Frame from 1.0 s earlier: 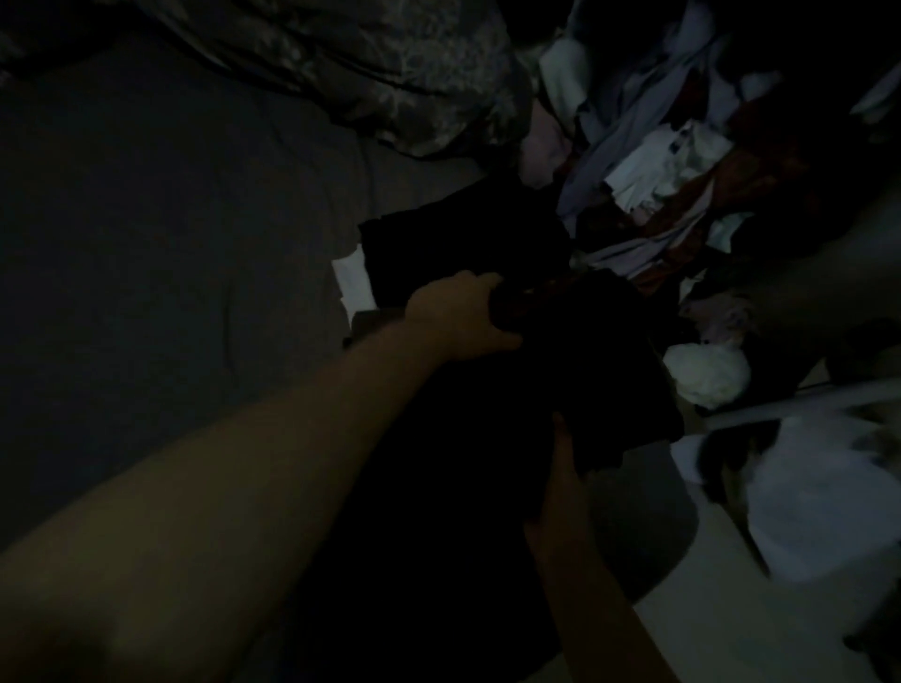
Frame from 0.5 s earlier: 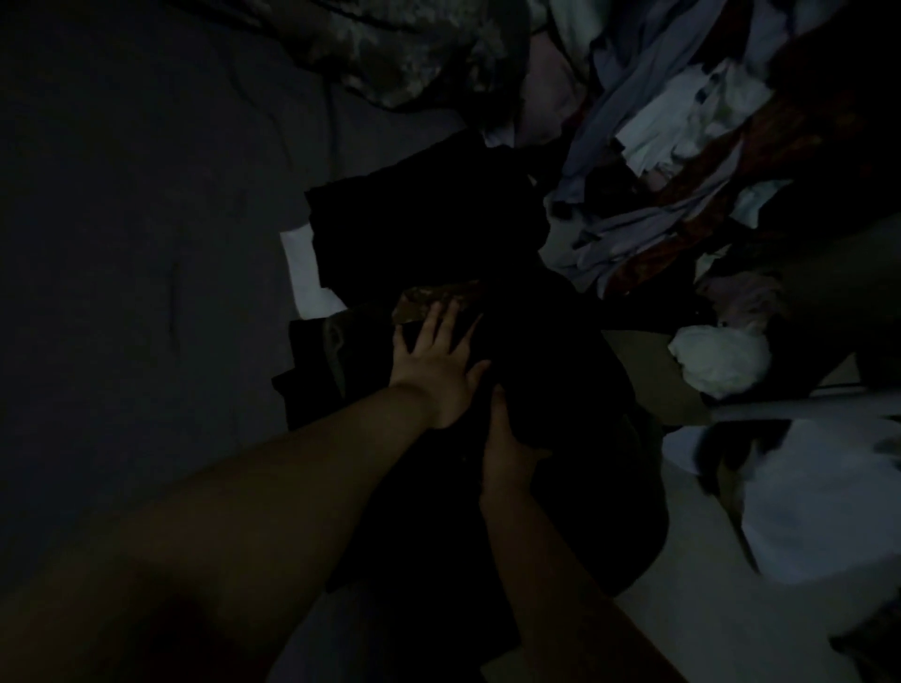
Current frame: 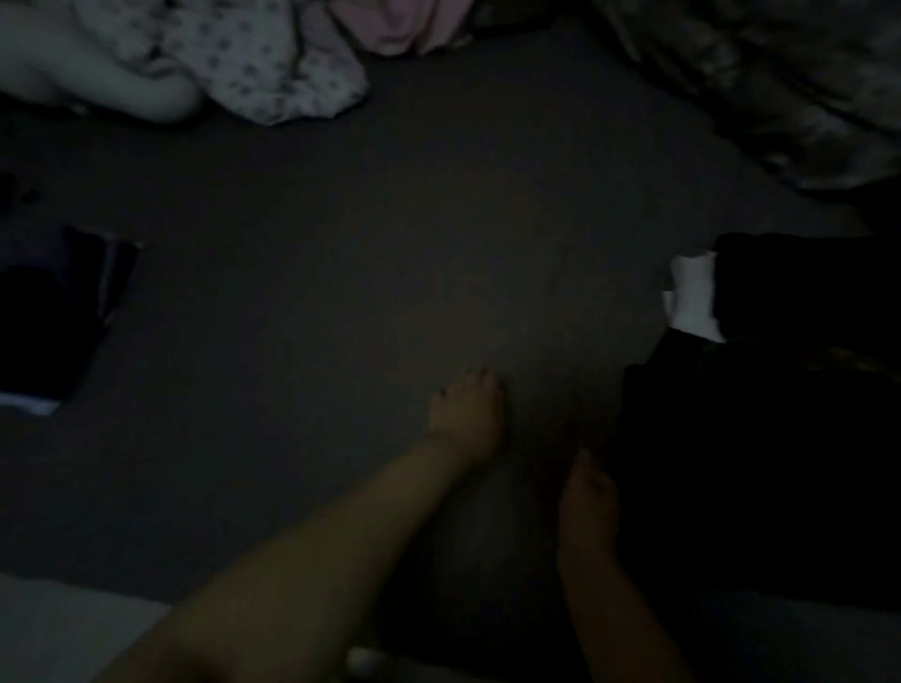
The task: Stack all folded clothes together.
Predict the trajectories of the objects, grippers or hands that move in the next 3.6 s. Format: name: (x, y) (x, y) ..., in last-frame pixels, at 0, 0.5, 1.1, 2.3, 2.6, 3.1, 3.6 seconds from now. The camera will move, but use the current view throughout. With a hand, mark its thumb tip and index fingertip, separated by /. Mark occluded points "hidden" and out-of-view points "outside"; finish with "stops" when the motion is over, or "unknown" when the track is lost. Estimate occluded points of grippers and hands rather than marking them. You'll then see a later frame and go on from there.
stack of folded black, purple and light blue clothes: (49, 317) (49, 317) (49, 317) (42, 320) (34, 344) (70, 444) (170, 499)
left hand: (504, 399)/(496, 371) outside outside outside/(28, 292) outside/(26, 303) (34, 429)/(62, 383) (72, 516)/(158, 401)
right hand: (579, 456)/(568, 473) outside/(93, 346) outside/(72, 301) (31, 282)/(71, 269) (27, 307)/(62, 293) (68, 409)/(93, 395) (201, 488)/(228, 459)

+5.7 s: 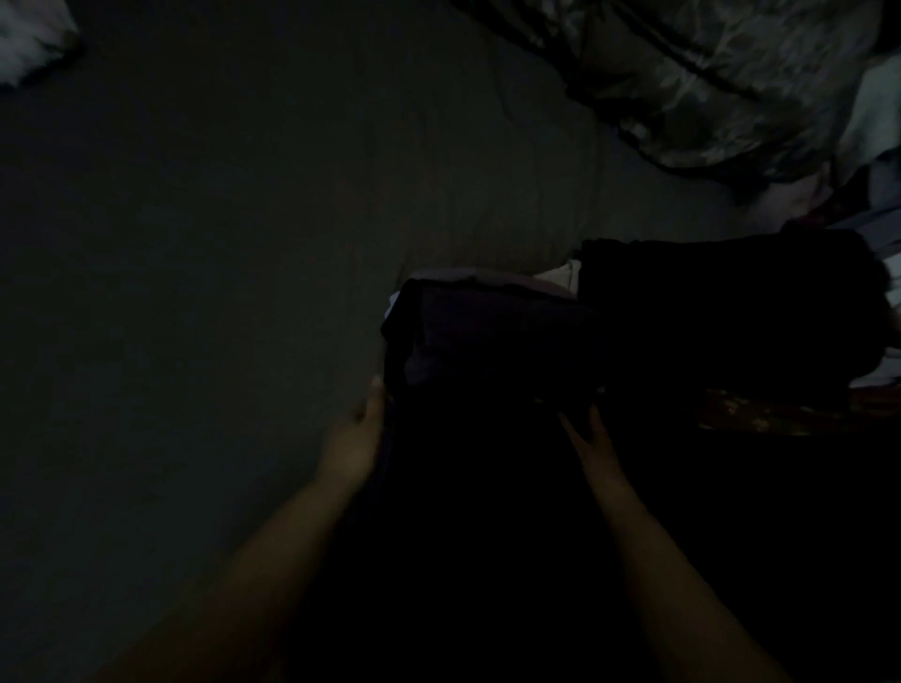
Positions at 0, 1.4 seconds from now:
stack of folded black, purple and light blue clothes: (481, 415) (495, 449)
left hand: (371, 376)/(387, 397) (559, 476)/(480, 387)
right hand: (548, 401)/(568, 383) (628, 513)/(680, 436)

